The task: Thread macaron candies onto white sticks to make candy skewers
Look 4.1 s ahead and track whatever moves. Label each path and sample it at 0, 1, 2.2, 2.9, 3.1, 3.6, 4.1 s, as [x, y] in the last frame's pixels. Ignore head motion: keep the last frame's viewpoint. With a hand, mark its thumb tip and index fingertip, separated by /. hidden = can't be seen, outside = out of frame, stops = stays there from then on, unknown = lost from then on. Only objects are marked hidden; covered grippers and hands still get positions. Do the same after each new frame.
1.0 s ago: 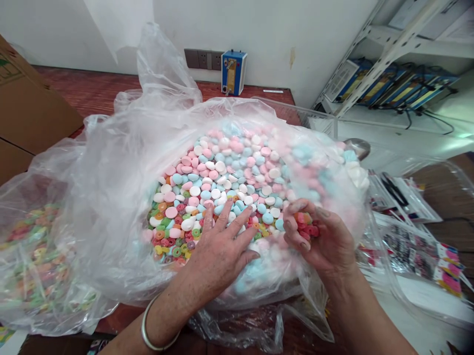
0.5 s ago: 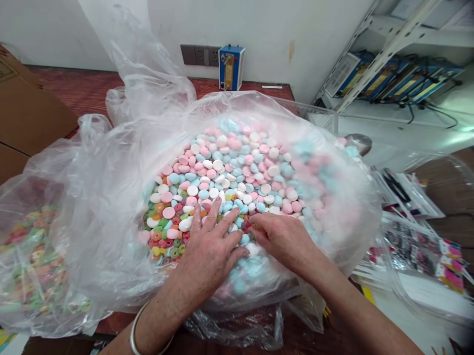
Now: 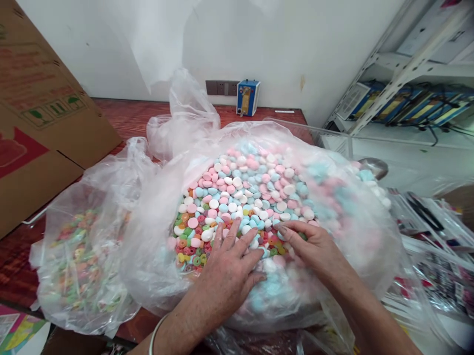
large plastic bag of pastel macaron candies: [253, 212] [248, 233] [236, 228] [237, 228] [237, 228] [241, 224] [235, 209]
small bunch of mostly red ring candies: hidden hidden [221, 235] hidden hidden hidden [224, 197]
left hand: [260, 271]/[266, 254] [109, 239]/[104, 213] [142, 258]/[144, 236] [152, 261]/[153, 241] [151, 261]/[152, 243] [150, 262]/[150, 244] [162, 165]/[186, 173]
right hand: [280, 226]/[274, 233] [205, 261]/[192, 253] [205, 219]/[210, 226] [198, 284]/[192, 286] [210, 265]/[207, 266] [180, 265]/[178, 271] [185, 213]/[202, 220]

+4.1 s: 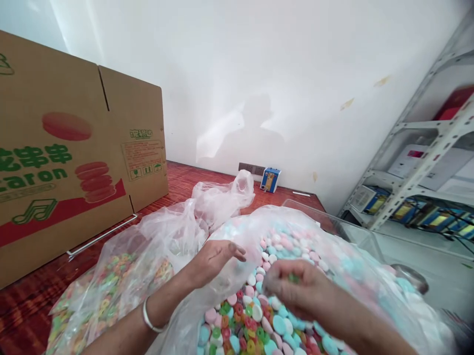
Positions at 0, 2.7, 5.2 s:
large plastic bag of pastel macaron candies: [285, 291] [277, 278] [289, 276]
clear plastic bag of colorful ring candies: [107, 296] [132, 312] [112, 319]
left hand: [232, 235]/[240, 242] [169, 256]/[182, 247] [59, 328]/[56, 325]
right hand: [265, 285]/[268, 296] [228, 217]/[229, 216] [152, 302]/[147, 299]

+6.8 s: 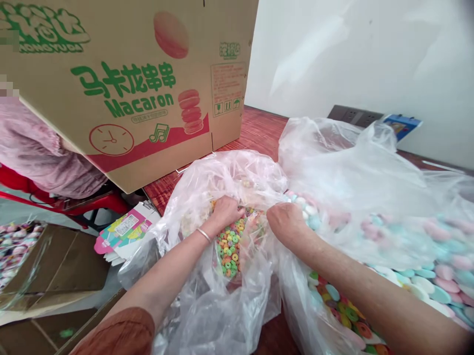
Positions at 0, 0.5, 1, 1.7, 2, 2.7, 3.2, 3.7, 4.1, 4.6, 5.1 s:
clear plastic bag of colorful ring candies: [222, 242] [219, 242] [262, 245] stops
handful of colorful ring candies: hidden [229, 214] [333, 263] [401, 309] [395, 306] [387, 304] [390, 303] [393, 304] [383, 298] stops
left hand: [244, 211]/[239, 211] [235, 200]/[230, 203] [332, 234]/[346, 230] [399, 273]/[414, 266] [388, 269]/[406, 262] [385, 272]/[409, 266] [387, 268]/[407, 260] [387, 267]/[416, 262] [378, 264]/[401, 258] [383, 267]/[408, 263] [377, 263]/[403, 267]
right hand: [281, 216]/[278, 219] [269, 216]/[268, 218] outside outside/[465, 334] [464, 329]/[442, 317] [458, 319]/[436, 307] [444, 338]/[425, 319] [438, 329]/[423, 313] outside/[470, 338] [420, 328]/[401, 304] [472, 339]/[468, 343]

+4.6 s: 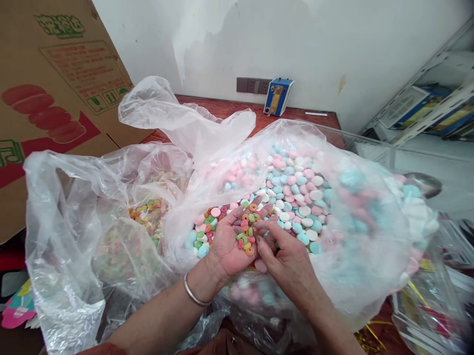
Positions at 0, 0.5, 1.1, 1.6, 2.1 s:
handful of colorful ring candies: [247, 230] [249, 228] [244, 220] [235, 221] [226, 218]
left hand: [246, 206]/[262, 196] [243, 205]/[261, 200] [233, 204]/[249, 194] [224, 204]/[244, 194] [212, 199]/[233, 190]
right hand: [261, 237]/[252, 227] [276, 230]/[279, 233] [264, 235]/[260, 233] [239, 245]/[232, 231] [247, 233]/[243, 231]

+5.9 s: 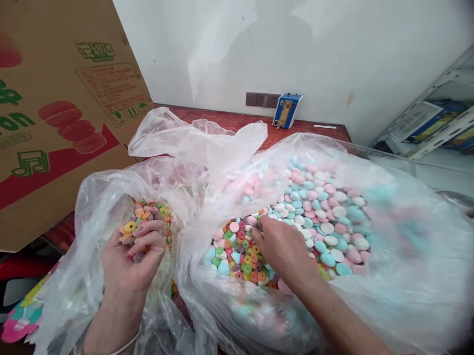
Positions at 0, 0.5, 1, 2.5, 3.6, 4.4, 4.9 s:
handful of colorful ring candies: [133, 235] [241, 253] [249, 248] [249, 255] [254, 254] [251, 243] [254, 243]
left hand: [138, 229]/[143, 212] [236, 232]/[248, 220] [245, 227]/[256, 215] [245, 225]/[259, 210] [248, 223]/[264, 211] [244, 221]/[260, 209] [245, 220]/[261, 207]
right hand: [258, 228]/[260, 234] [297, 222]/[289, 233] [283, 244]/[278, 243] [282, 256]/[274, 256] [271, 248]/[267, 247] [280, 255]/[273, 246] [279, 248]/[272, 244]

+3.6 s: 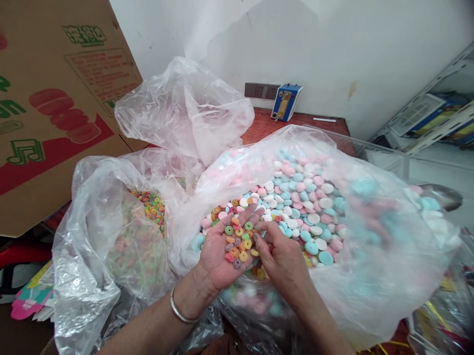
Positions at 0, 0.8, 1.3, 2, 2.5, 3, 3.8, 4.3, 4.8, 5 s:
handful of colorful ring candies: [240, 242] [238, 232] [240, 231] [241, 229] [245, 226] [232, 219] hidden hidden hidden hidden
left hand: [236, 212]/[253, 202] [232, 211]/[248, 200] [232, 209]/[250, 197] [233, 210]/[252, 200] [233, 207]/[252, 203] [214, 197]/[243, 193] [173, 209]/[173, 209] unknown
right hand: [256, 236]/[253, 235] [263, 243]/[259, 235] [263, 236]/[257, 233] [269, 232]/[266, 236] [248, 255]/[243, 254] [261, 243]/[259, 247] [265, 238]/[262, 242] [263, 237]/[261, 247] stops

